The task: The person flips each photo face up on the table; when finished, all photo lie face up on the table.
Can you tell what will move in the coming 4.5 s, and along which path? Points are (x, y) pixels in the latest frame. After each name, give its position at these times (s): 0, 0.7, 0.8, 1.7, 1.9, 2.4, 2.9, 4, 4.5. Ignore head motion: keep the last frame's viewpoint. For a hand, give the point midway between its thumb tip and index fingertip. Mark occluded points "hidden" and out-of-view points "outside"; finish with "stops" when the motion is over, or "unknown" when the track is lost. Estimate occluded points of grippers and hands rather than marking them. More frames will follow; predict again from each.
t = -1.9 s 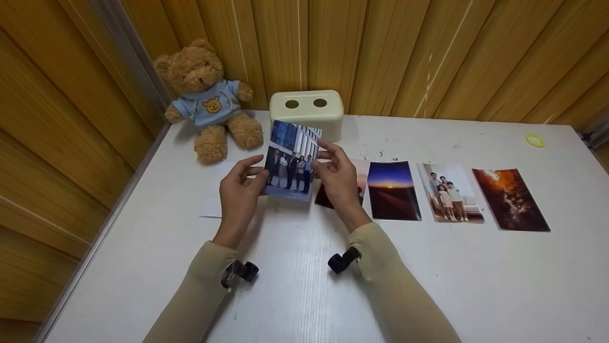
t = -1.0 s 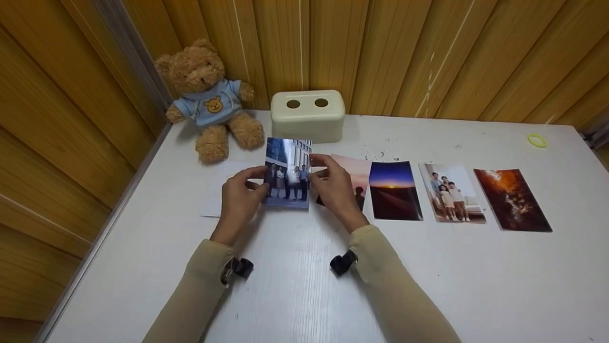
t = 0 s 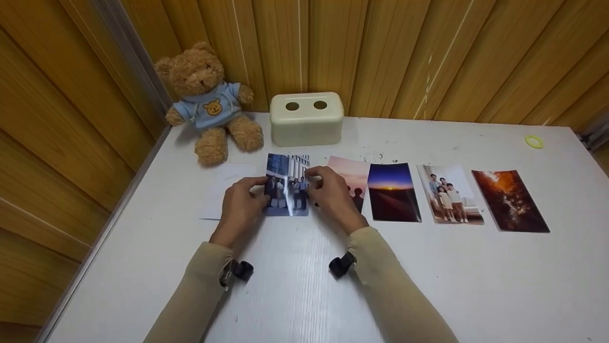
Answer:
left hand: (271, 191) (276, 197) (275, 197) (273, 188) (266, 182) (237, 177) (228, 180) (228, 197) (229, 198)
right hand: (312, 183) (313, 185) (312, 185) (306, 183) (292, 188) (257, 189) (247, 195) stops

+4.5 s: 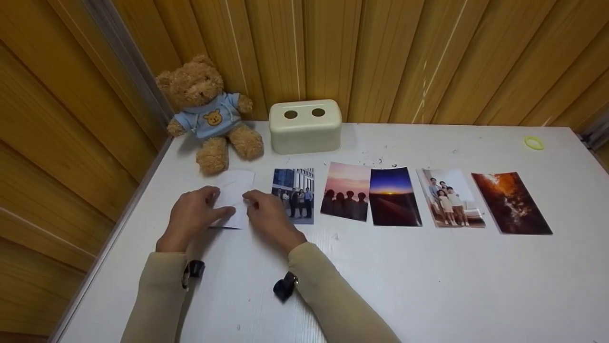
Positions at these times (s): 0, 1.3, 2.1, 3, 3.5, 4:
photo of a ramen bowl: (229, 199) (228, 193) (224, 187) (210, 184) (233, 172) (238, 170)
left hand: (230, 207) (230, 211) (222, 203) (206, 193) (212, 188) (231, 196)
right hand: (251, 205) (250, 203) (249, 188) (249, 193) (250, 191) (262, 182)

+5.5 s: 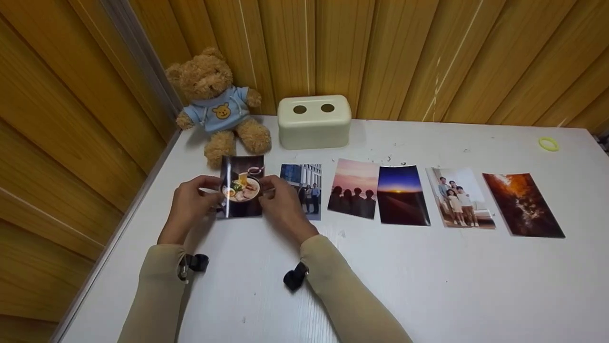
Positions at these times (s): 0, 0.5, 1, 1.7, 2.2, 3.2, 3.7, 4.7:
left hand: (226, 192) (227, 193) (225, 193) (225, 194) (227, 196) (254, 183) (313, 181) (344, 200)
right hand: (265, 194) (265, 196) (266, 196) (264, 197) (260, 197) (283, 184) (334, 179) (359, 203)

